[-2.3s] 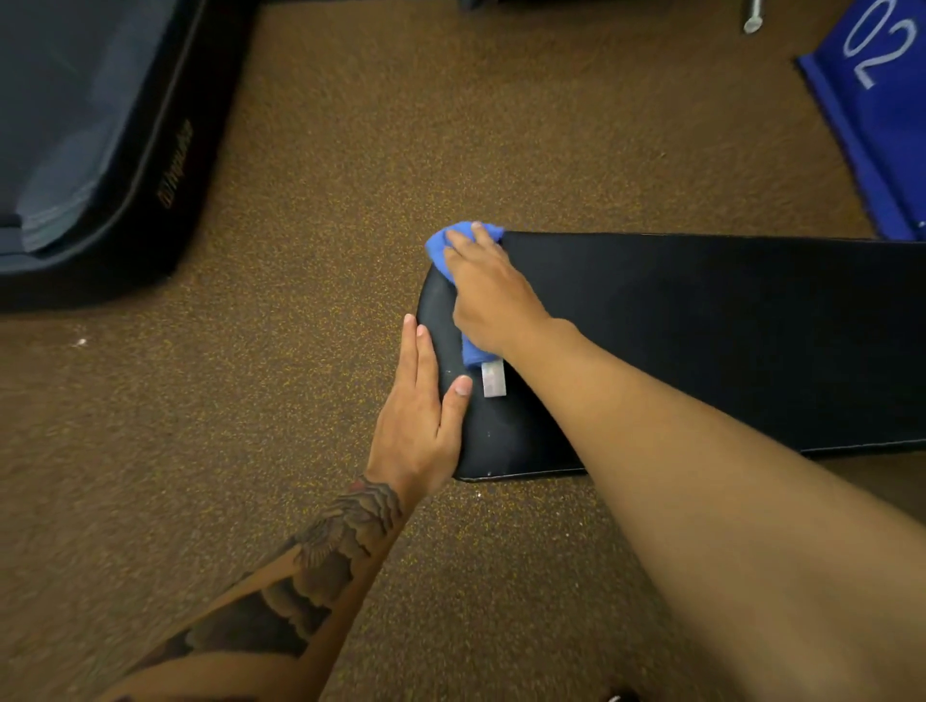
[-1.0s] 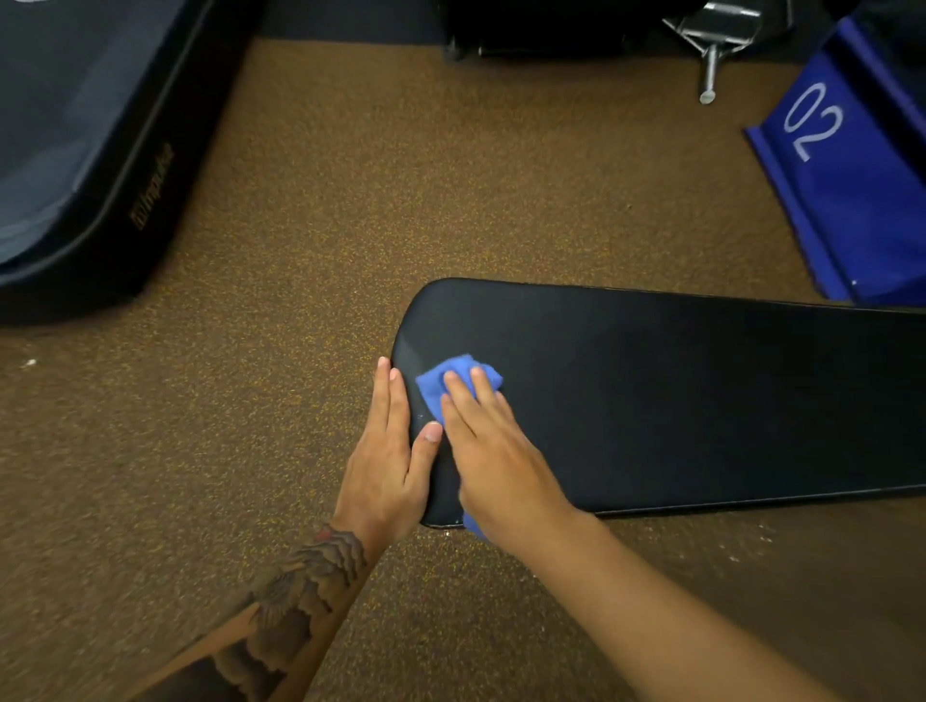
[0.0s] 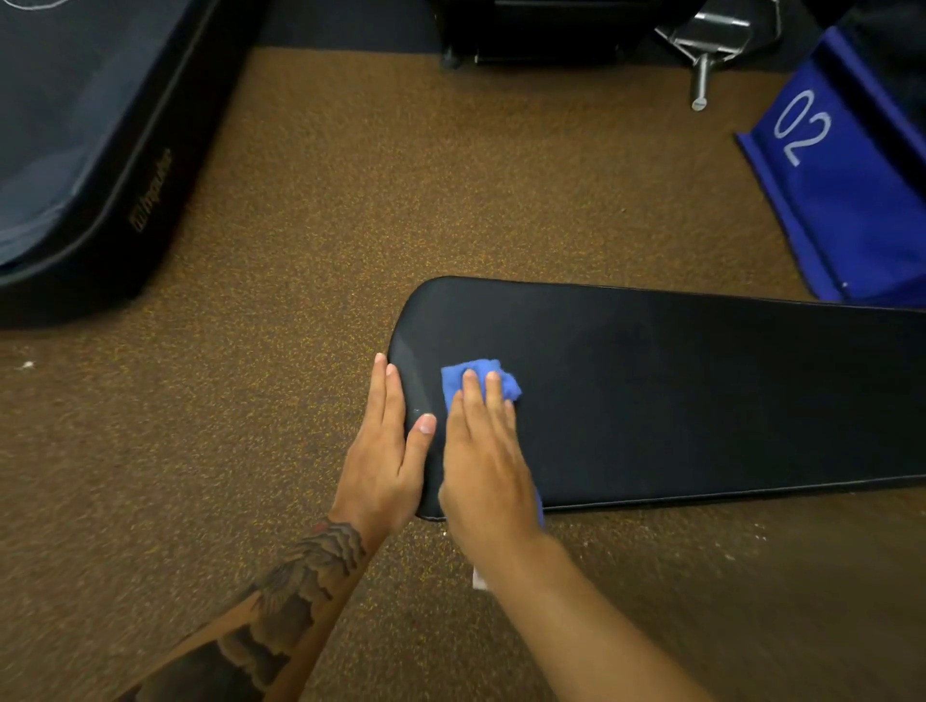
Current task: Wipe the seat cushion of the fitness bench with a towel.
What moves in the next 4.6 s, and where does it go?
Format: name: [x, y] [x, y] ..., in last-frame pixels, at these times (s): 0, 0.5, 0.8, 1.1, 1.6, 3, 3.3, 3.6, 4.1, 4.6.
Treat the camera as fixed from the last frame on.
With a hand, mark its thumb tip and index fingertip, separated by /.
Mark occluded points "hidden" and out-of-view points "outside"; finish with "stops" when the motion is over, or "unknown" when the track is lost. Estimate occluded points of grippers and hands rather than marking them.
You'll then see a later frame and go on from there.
blue towel: [483, 420] [484, 430] [488, 464] [437, 396] [428, 362] [426, 323] [458, 364] [440, 303] [400, 388] [487, 468]
left hand: [427, 415]/[391, 361] [424, 413]/[389, 361] [419, 412]/[388, 361] [388, 391]/[373, 364] [378, 380]/[386, 357] [364, 385]/[386, 359] [359, 387]/[385, 363] [362, 385]/[391, 359] [350, 371]/[411, 365] [321, 371]/[377, 364]
right hand: [471, 441]/[469, 396] [474, 455]/[467, 411] [504, 490]/[477, 444] [442, 411]/[425, 357] [439, 377]/[423, 335] [436, 334]/[418, 309] [472, 372]/[460, 358] [431, 311]/[424, 291] [376, 390]/[390, 384] [502, 503]/[476, 450]

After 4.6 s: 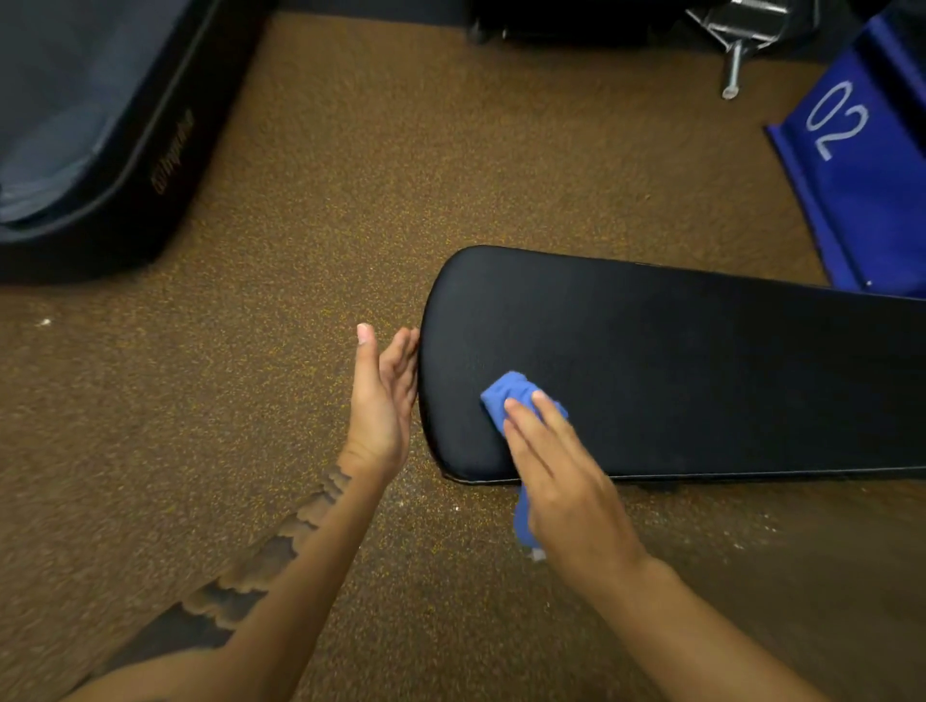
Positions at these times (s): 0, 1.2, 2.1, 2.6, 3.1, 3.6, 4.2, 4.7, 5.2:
blue towel: [524, 434] [490, 354] [466, 421] [458, 397] [464, 291] [506, 267] [478, 447] [484, 362] [484, 359]
left hand: [361, 328]/[410, 328] [374, 328]/[412, 328] [359, 330]/[413, 327] [360, 326]/[413, 328] [366, 330]/[414, 327] [373, 329]/[413, 327] [368, 326]/[414, 328] [397, 325]/[415, 327] [454, 349]/[434, 293]
right hand: [538, 469]/[513, 416] [472, 365]/[478, 300] [488, 442]/[458, 405] [474, 411]/[453, 375] [467, 303]/[450, 286] [535, 259]/[519, 237] [508, 479]/[472, 441] [497, 367]/[463, 329] [487, 403]/[478, 337]

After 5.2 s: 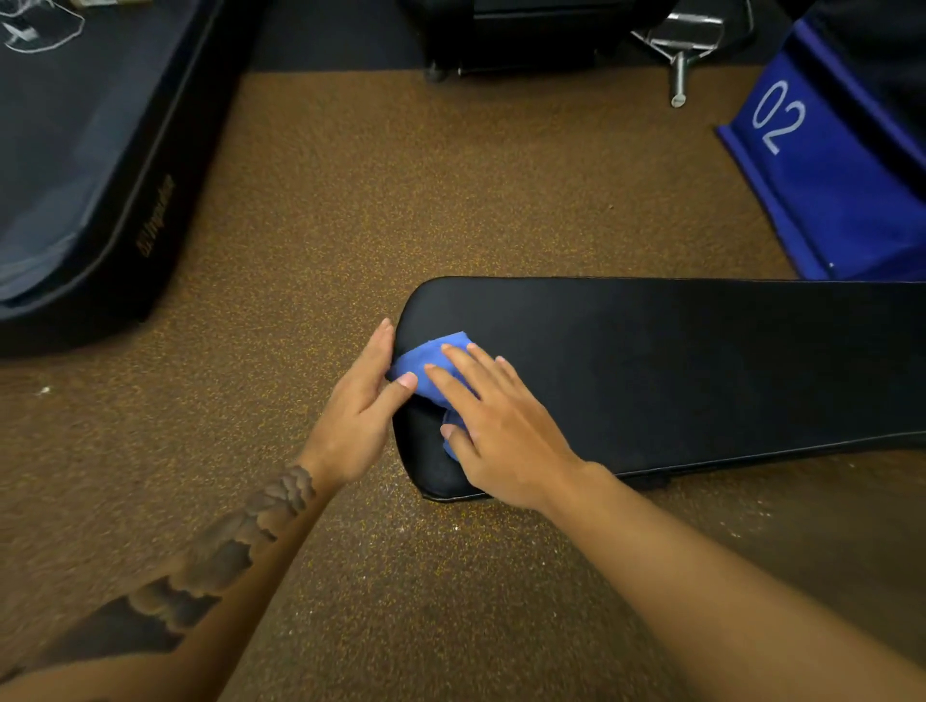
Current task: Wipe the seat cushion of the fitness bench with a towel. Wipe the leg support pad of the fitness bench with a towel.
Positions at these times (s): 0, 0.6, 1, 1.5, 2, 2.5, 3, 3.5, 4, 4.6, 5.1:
blue towel: [446, 384] [464, 388] [464, 387] [665, 237] hidden hidden hidden hidden outside outside outside
left hand: [414, 379]/[396, 328] [445, 400]/[476, 362] [426, 388]/[480, 358] [559, 234]/[627, 227] unknown
right hand: [452, 424]/[437, 364] [457, 446]/[479, 389] [494, 458]/[476, 386] [761, 396]/[706, 199] unknown

